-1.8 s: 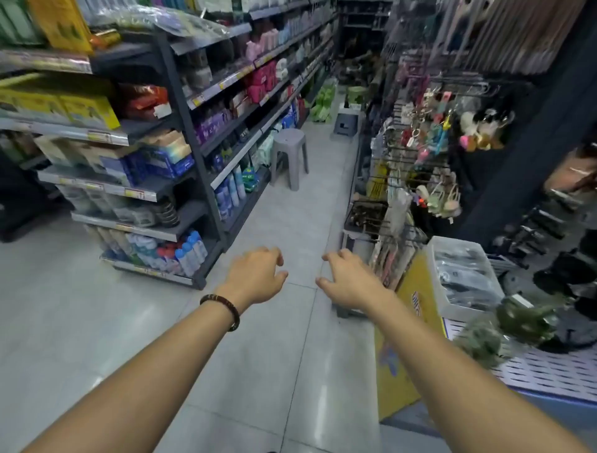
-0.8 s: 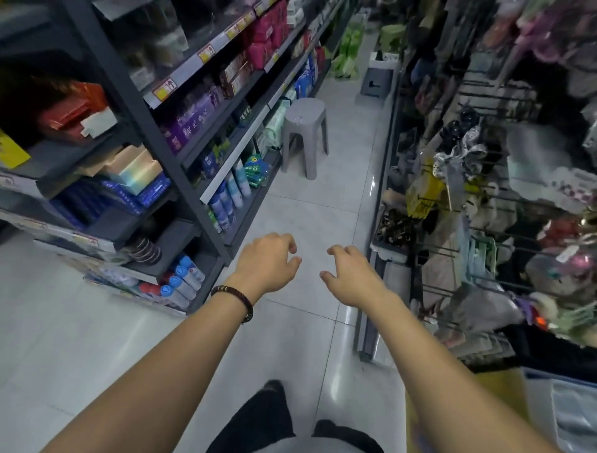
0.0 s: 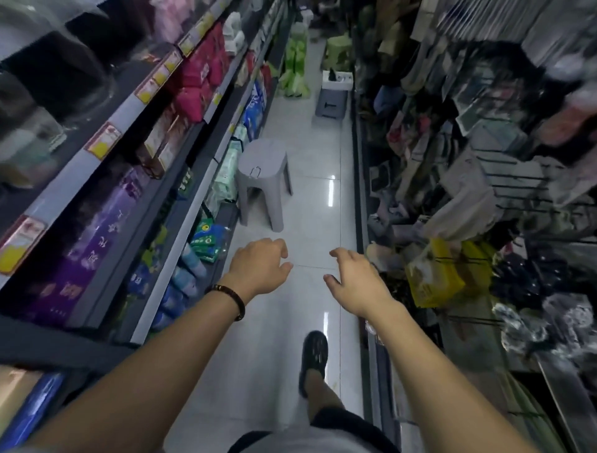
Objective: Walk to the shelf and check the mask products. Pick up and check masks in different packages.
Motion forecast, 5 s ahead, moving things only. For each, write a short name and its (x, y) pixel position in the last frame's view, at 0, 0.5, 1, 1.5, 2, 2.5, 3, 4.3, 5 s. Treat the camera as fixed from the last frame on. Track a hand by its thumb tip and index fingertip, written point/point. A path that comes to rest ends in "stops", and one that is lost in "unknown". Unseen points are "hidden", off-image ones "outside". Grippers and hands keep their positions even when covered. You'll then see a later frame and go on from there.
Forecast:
pink mask in white pouch with blue stripe: hidden hidden outside outside outside outside outside outside (449, 13)
left hand: (290, 263)/(283, 255) (304, 146)/(298, 145) (313, 88)/(310, 89) (347, 62)/(344, 65) (374, 50)/(374, 53) (414, 26)/(416, 29) outside outside outside
right hand: (328, 275)/(335, 251) (338, 159)/(345, 149) (336, 105)/(345, 101) (367, 78)/(373, 78) (386, 64)/(392, 66) (405, 28)/(416, 29) outside outside outside

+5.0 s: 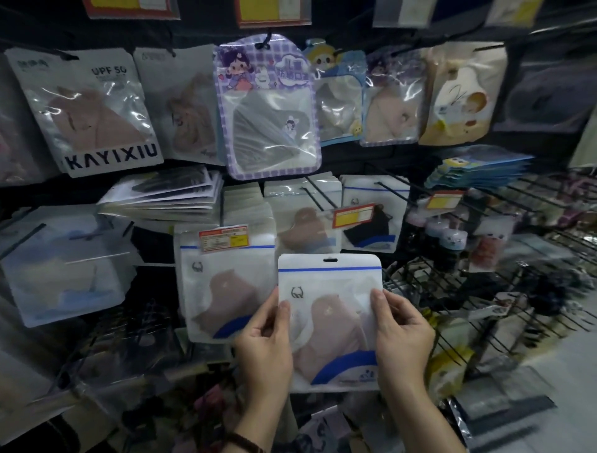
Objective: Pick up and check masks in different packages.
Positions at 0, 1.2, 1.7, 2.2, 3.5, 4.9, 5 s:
pink mask in white pouch with blue stripe: (329, 322) (413, 252) (396, 237) (396, 231) stops
pink mask in white pouch with blue stripe: (228, 290) (228, 290) (228, 290) (228, 290) (225, 305) (358, 319) (364, 316)
left hand: (287, 305)/(276, 289) (381, 240)/(376, 235) (369, 229)/(359, 227) (348, 294)/(356, 286) (180, 303)/(175, 297) (311, 301)/(310, 300) (316, 299)/(315, 297)
right hand: (378, 294)/(375, 292) (453, 228)/(451, 226) (422, 226)/(425, 215) (360, 290)/(359, 280) (263, 290)/(269, 290) (402, 292)/(406, 287) (406, 291)/(410, 287)

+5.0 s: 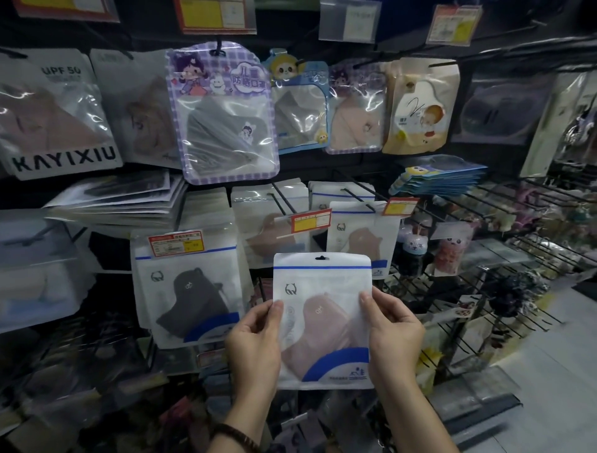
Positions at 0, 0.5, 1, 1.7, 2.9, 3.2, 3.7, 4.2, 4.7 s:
pink mask in white pouch with blue stripe: (324, 320) (356, 301) (380, 263) (373, 257) (371, 258) (363, 243) stops
left hand: (277, 304)/(276, 302) (317, 282)/(317, 282) (346, 250)/(346, 246) (342, 244)/(339, 242) (345, 221)/(346, 236) (337, 223)/(337, 235) (313, 281)/(316, 282) (161, 314)/(143, 301) (158, 306)/(141, 291)
right hand: (365, 294)/(369, 290) (400, 273)/(403, 272) (423, 238)/(423, 240) (413, 228)/(412, 229) (392, 231)/(395, 222) (374, 234)/(379, 230) (330, 278)/(333, 266) (228, 297)/(241, 268) (219, 292)/(235, 271)

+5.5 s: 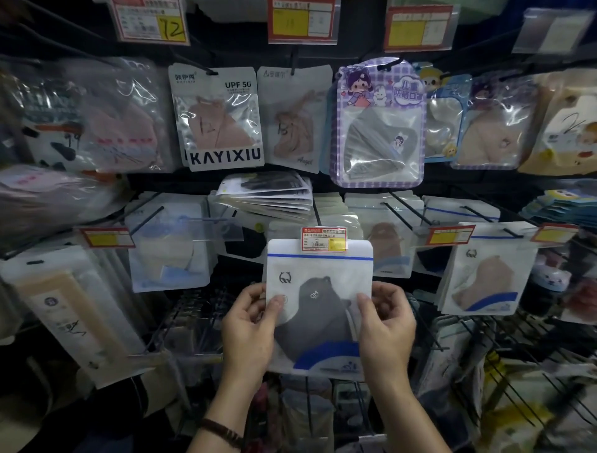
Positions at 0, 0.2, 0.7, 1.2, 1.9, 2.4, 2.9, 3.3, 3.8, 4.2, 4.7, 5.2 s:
grey mask in white pouch with blue stripe: (318, 308) (329, 341) (396, 353) (495, 340) (518, 292) (502, 280) (494, 265) stops
dark folded mask in white pouch with blue stripe: hidden (316, 277) (316, 277) (316, 277) (316, 277) (316, 277) (316, 277) (316, 277) (317, 282) (320, 288) (355, 301) (443, 313)
left hand: (279, 302)/(274, 293) (290, 322)/(286, 304) (353, 307)/(346, 295) (450, 292)/(446, 284) (477, 250)/(466, 242) (469, 247)/(452, 240) (428, 285)/(437, 278) (312, 293)/(305, 277) (293, 286)/(276, 272) (287, 282)/(287, 282) (310, 295)/(312, 291) (403, 301)/(407, 302)
right hand: (364, 291)/(368, 288) (374, 298)/(379, 290) (454, 311)/(453, 308) (558, 300)/(554, 293) (573, 253)/(573, 247) (526, 256)/(532, 241) (458, 294)/(467, 276) (356, 292)/(363, 270) (350, 281)/(362, 263) (359, 276)/(359, 275) (395, 288)/(406, 268) (483, 305)/(494, 282)

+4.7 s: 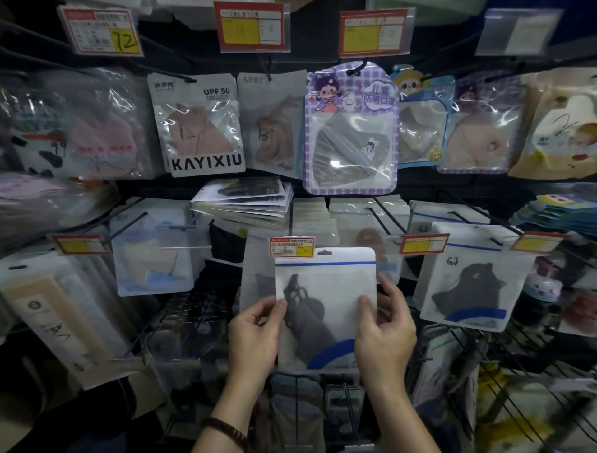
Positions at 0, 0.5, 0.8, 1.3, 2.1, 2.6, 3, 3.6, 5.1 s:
dark folded mask in white pouch with blue stripe: (326, 310) (412, 324) (475, 319) (486, 292) (469, 282) (484, 283) stops
grey-blue mask in glossy translucent pouch: (261, 280) (261, 280) (261, 280) (261, 280) (261, 280) (261, 280) (287, 286) (292, 301) (386, 320)
left hand: (281, 303)/(283, 299) (377, 310)/(380, 312) (440, 302)/(444, 293) (454, 278)/(451, 269) (435, 275)/(436, 274) (309, 293)/(318, 297) (259, 277)/(243, 257) (243, 273)/(242, 278) (336, 295)/(330, 283)
right hand: (365, 297)/(376, 277) (457, 317)/(471, 293) (516, 319)/(538, 293) (511, 306)/(534, 268) (465, 307)/(486, 277) (348, 306)/(358, 281) (307, 291)/(338, 267) (336, 278)/(338, 268) (446, 282)/(449, 279)

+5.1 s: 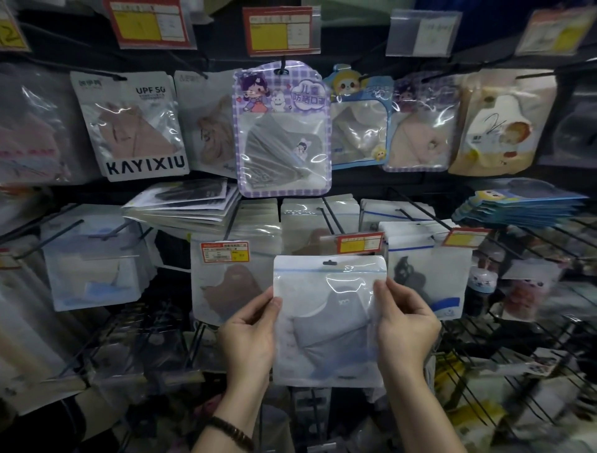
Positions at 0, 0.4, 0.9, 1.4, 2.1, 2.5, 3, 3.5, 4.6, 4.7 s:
grey-blue mask in glossy translucent pouch: (329, 321) (340, 301) (341, 302) (336, 282) (332, 279) (332, 279) (332, 279) (332, 279) hidden hidden
pink mask in glossy translucent pouch: (233, 283) (233, 283) (233, 283) (233, 283) (233, 283) (233, 286) (230, 295) (243, 328) (337, 303) (339, 297)
left hand: (278, 299)/(271, 287) (292, 281)/(284, 270) (293, 280)/(286, 266) (299, 281)/(287, 260) (226, 296)/(223, 287) (210, 282)/(195, 263) (190, 277)/(184, 272) (192, 310)/(184, 302) (286, 286)/(277, 273) (290, 281)/(281, 268)
right hand: (383, 280)/(386, 278) (390, 260)/(394, 259) (387, 259)/(390, 257) (336, 288)/(381, 251) (273, 300)/(291, 276) (252, 286)/(285, 263) (275, 278)/(285, 269) (298, 300)/(304, 292) (389, 281)/(396, 274) (391, 275)/(399, 268)

